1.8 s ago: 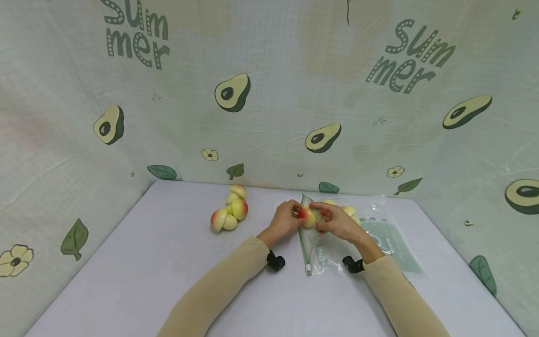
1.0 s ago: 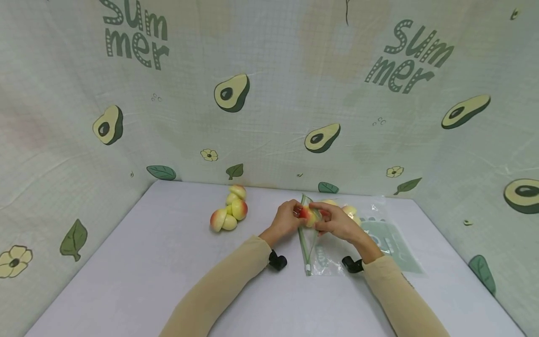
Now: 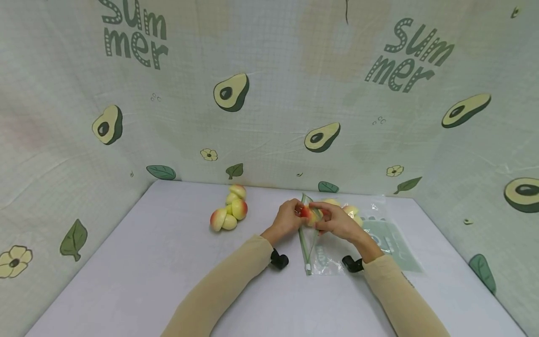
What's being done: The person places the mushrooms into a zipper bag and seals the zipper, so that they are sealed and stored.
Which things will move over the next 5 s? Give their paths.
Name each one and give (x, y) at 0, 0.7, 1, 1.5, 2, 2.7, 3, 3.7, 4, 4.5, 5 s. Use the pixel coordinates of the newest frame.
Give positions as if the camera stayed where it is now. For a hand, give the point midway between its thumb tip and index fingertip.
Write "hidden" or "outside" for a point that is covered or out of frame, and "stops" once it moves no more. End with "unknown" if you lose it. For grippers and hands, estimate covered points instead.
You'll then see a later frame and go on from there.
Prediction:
left hand: (308, 216) (302, 216) (299, 220) (290, 226) (278, 226) (258, 219) (250, 213) (229, 212) (226, 214) stops

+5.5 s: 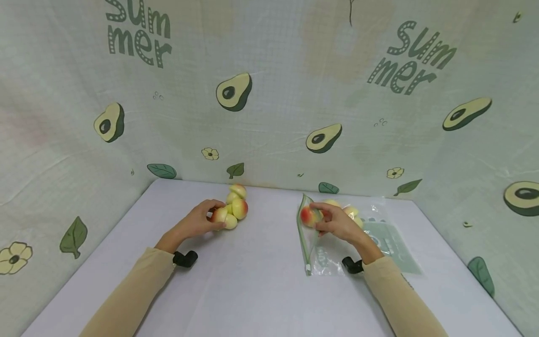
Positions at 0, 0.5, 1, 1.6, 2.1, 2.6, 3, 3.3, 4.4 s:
red and yellow mushroom: (222, 219) (223, 219) (224, 220) (224, 220) (226, 220) (231, 222) (234, 223) (238, 225) (245, 227)
left hand: (224, 218) (225, 218) (224, 219) (225, 220) (227, 220) (232, 222) (235, 223) (238, 225) (245, 229)

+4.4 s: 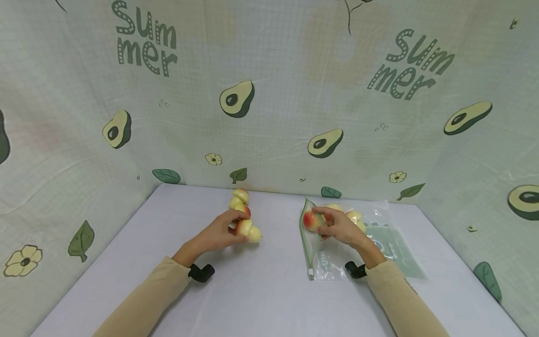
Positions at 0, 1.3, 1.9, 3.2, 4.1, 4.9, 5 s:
red and yellow mushroom: (248, 230) (277, 233) (290, 231) (305, 236) (307, 237) stops
left hand: (248, 232) (279, 235) (293, 232) (309, 237) stops

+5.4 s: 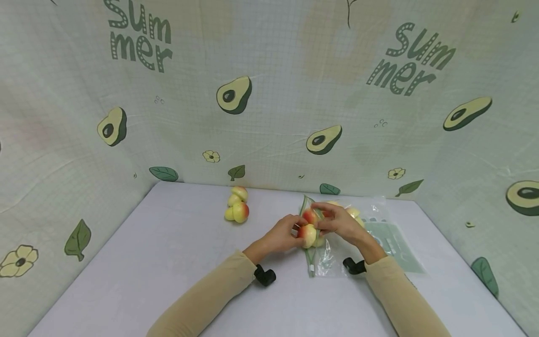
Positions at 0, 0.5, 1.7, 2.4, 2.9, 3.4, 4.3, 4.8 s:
left hand: (308, 238) (312, 238) (316, 239) (316, 239) (318, 238) (319, 239) (296, 233) (283, 222)

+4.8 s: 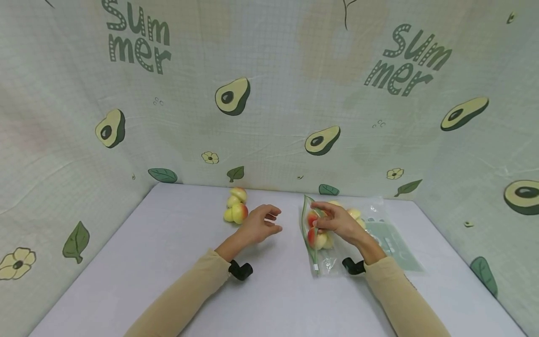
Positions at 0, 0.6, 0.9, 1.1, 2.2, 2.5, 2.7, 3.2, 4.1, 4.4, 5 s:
left hand: (283, 223) (266, 215) (258, 212) (255, 211) (243, 213) stops

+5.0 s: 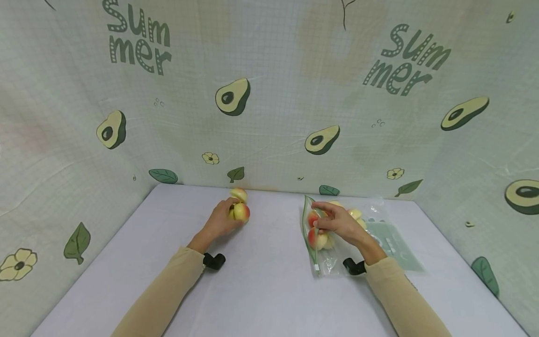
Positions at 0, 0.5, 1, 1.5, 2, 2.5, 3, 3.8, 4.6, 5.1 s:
red and yellow mushroom: (239, 213) (243, 214) (246, 215) (251, 217) (255, 219) (261, 222) (268, 225) (285, 230) (296, 233) (296, 233)
left hand: (241, 214) (245, 216) (248, 216) (253, 218) (257, 221) (263, 224) (271, 227) (289, 233) (302, 235) (301, 235)

